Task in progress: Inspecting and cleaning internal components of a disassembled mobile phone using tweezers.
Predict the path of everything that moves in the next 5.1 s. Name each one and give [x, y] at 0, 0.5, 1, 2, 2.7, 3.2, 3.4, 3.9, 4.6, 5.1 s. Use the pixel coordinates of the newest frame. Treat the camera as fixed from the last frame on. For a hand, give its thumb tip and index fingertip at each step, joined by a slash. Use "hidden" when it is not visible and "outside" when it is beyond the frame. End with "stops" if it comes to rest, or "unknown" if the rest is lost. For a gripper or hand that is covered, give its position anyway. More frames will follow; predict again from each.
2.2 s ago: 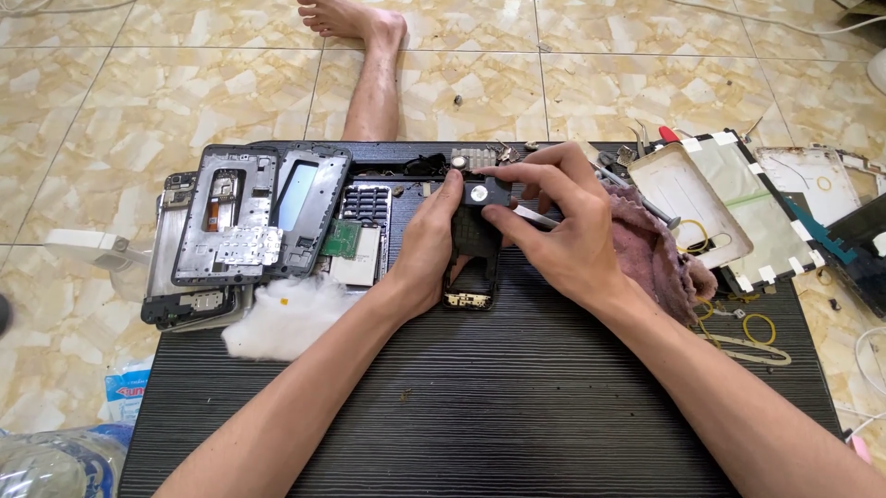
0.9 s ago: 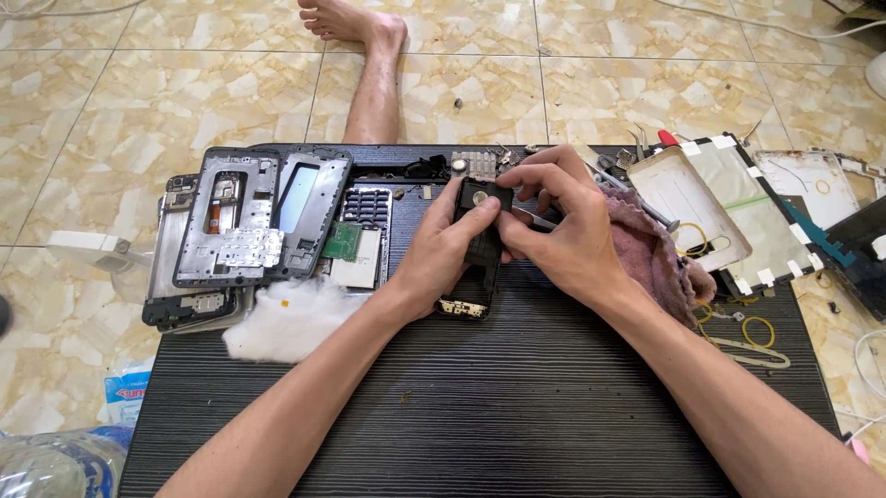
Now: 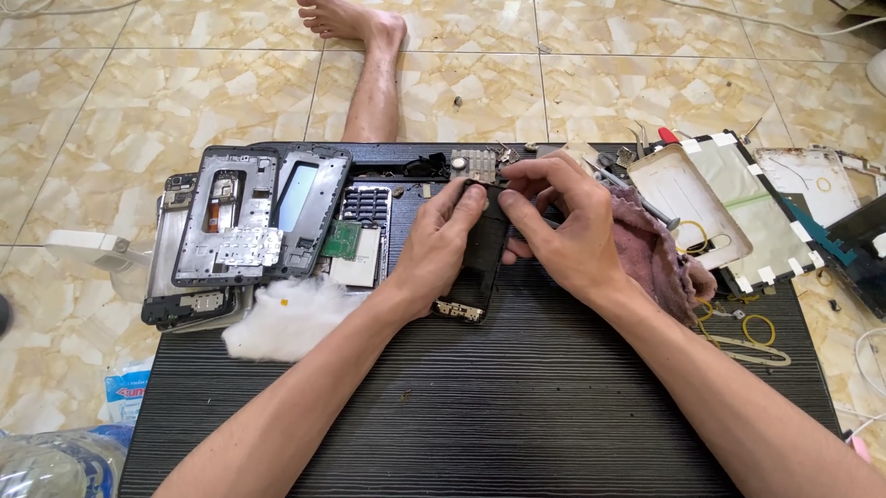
metal tweezers: [537, 217] [527, 211] [517, 205] hidden hidden hidden hidden hidden hidden hidden
left hand: [474, 185]/[496, 190] [496, 196]/[501, 200] [491, 194]/[488, 198] [480, 184]/[486, 198] [489, 190]/[500, 193] [492, 191]/[492, 184] [494, 188]/[484, 180] [490, 187]/[492, 184] [474, 183]/[481, 172] [478, 187]/[485, 176]
right hand: [502, 193]/[502, 171] [505, 191]/[501, 180] [521, 191]/[520, 188] [513, 187]/[504, 173] [512, 187]/[502, 178] [511, 186]/[500, 178] [511, 186]/[501, 178] [512, 187]/[501, 179] [498, 193]/[495, 166] [496, 196]/[496, 172]

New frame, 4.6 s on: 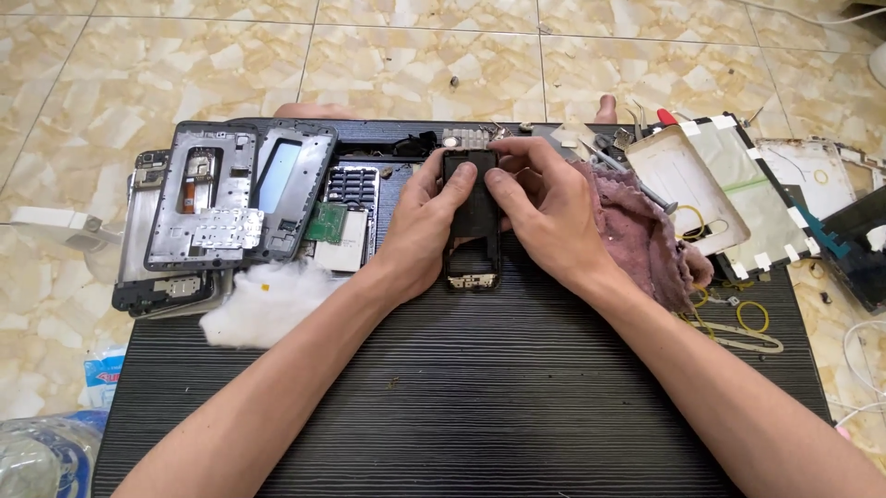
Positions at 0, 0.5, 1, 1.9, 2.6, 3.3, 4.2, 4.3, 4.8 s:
left hand: [469, 164]/[477, 153] [474, 168]/[481, 157] [472, 168]/[477, 157] [470, 161]/[472, 158] [458, 149]/[474, 163] [462, 153]/[476, 157] stops
right hand: [494, 174]/[491, 147] [492, 178]/[492, 153] [486, 182]/[484, 153] [488, 179]/[489, 156] [486, 181]/[488, 174] stops

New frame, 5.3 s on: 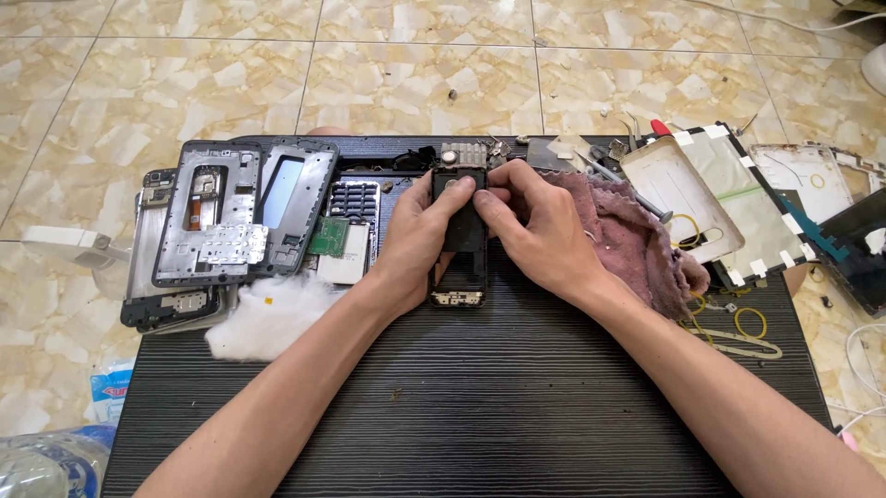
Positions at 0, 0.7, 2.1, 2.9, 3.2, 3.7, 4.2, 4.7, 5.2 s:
left hand: [467, 177]/[473, 176] [458, 172]/[474, 174] [469, 175]/[476, 183] [471, 176]/[477, 190] [455, 171]/[472, 177] [447, 163]/[478, 171] [461, 166]/[482, 167] [461, 178]/[474, 168] [466, 181]/[472, 173]

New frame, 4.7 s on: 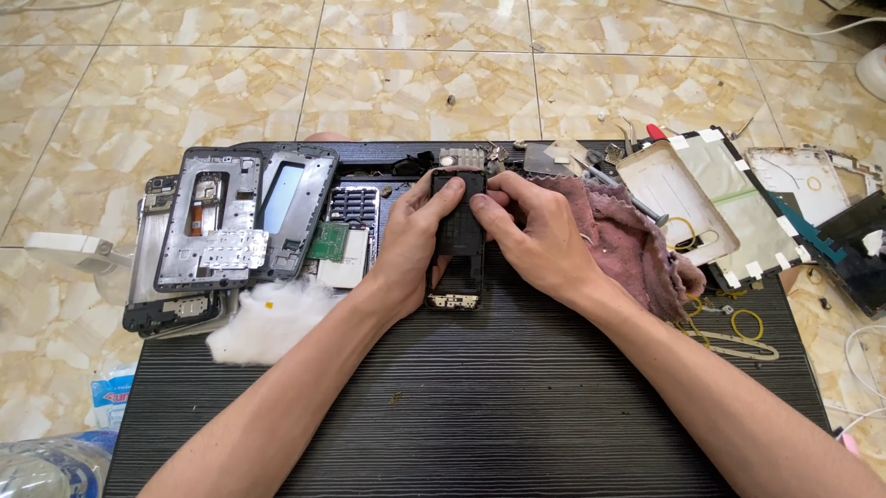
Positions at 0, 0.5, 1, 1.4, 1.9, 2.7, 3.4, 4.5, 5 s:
black phone rear housing: [457, 241] [454, 239] [444, 230] [438, 230] [461, 196] [481, 210] [464, 215] [471, 245] [473, 244]
metal tweezers: hidden hidden [569, 230] [558, 222] [509, 202] [533, 216] [553, 227] [512, 216] [512, 216]
left hand: [455, 182]/[469, 172] [461, 186]/[467, 177] [452, 174]/[433, 164] [439, 175]/[425, 162] [413, 174]/[383, 169] [468, 190]/[470, 175] [438, 197]/[435, 173] [494, 271]/[464, 225] [495, 280]/[464, 228]
right hand: [480, 200]/[478, 204] [480, 201]/[479, 189] [463, 215]/[476, 169] [436, 253]/[453, 173] [496, 224]/[489, 147] [504, 184]/[518, 144] [469, 260]/[457, 175] [365, 194]/[361, 188] [373, 201]/[374, 184]

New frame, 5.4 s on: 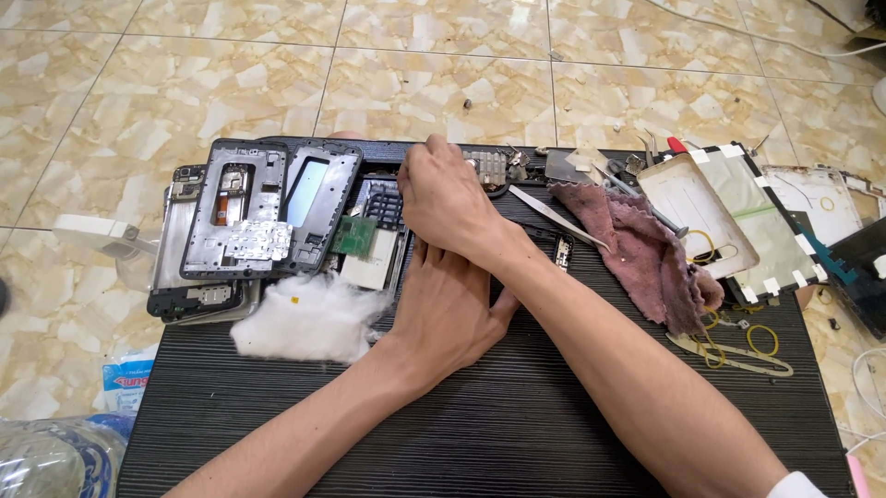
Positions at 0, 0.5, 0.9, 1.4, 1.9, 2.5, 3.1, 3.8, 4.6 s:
silver phone front frame with keypad grid: [377, 232] [411, 182] [433, 171] [453, 153] [514, 151] [500, 174] [495, 178] [491, 182] [489, 168]
dark rectangular screen panel: hidden hidden [411, 191] [428, 162] [485, 151] [470, 178] [465, 183] [458, 187] [464, 182]
white rectangular backlight panel: [368, 259] [390, 214] [384, 206] [381, 259] stops
left hand: [518, 284]/[492, 232] [522, 273]/[483, 210] [517, 262]/[479, 204] [510, 260]/[470, 207] [464, 215]/[435, 187] [476, 177]/[469, 164] [481, 180]/[442, 142] [476, 181]/[437, 149] [491, 202]/[439, 151]
right hand: [412, 181]/[406, 185] [450, 129]/[438, 117] [483, 134]/[472, 117] [523, 134]/[518, 118] [586, 149]/[595, 138] [569, 172]/[585, 157] [564, 174]/[575, 159] [559, 180]/[568, 162] [494, 191]/[497, 164]

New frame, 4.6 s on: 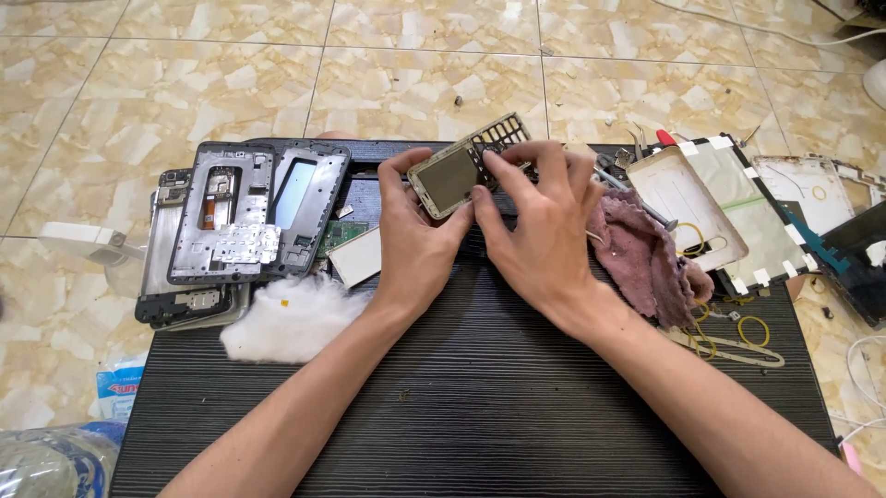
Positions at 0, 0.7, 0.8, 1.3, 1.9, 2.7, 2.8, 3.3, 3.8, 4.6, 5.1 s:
metal tweezers: [558, 222] [558, 222] [558, 222] [558, 222] [558, 222] [558, 222] [558, 222] [558, 222] [551, 201] [545, 183] [602, 135]
silver phone front frame with keypad grid: [469, 166] [458, 165] [461, 165] [460, 167] [458, 170] [475, 181] [475, 182] [476, 185] [451, 171] [450, 171] [478, 171]
dark rectangular screen panel: [447, 180] [438, 182] [439, 182] [442, 180] [447, 182] [344, 245] [344, 253] [341, 262] [339, 241] stops
pink cleaning cloth: [644, 256] [644, 256] [644, 256] [644, 256] [644, 256] [644, 256] [644, 256] [644, 256] [644, 256] [609, 239] [591, 230]
left hand: [473, 200]/[420, 149] [466, 195]/[410, 161] [461, 197]/[413, 160] [458, 201]/[416, 161] [463, 202]/[420, 163] [434, 192]/[412, 176] [416, 198]/[409, 186] [462, 224]/[448, 218] [464, 201]/[406, 157] [457, 202]/[402, 157] [480, 205]/[427, 159]
right hand: [475, 188]/[478, 161] [465, 190]/[472, 146] [457, 196]/[461, 155] [452, 195]/[466, 148] [456, 192]/[477, 150] [360, 225]/[345, 217] [364, 237]/[356, 228] [358, 283]/[382, 273] [473, 204]/[469, 199] [553, 192]/[563, 190] [596, 130]/[612, 120]

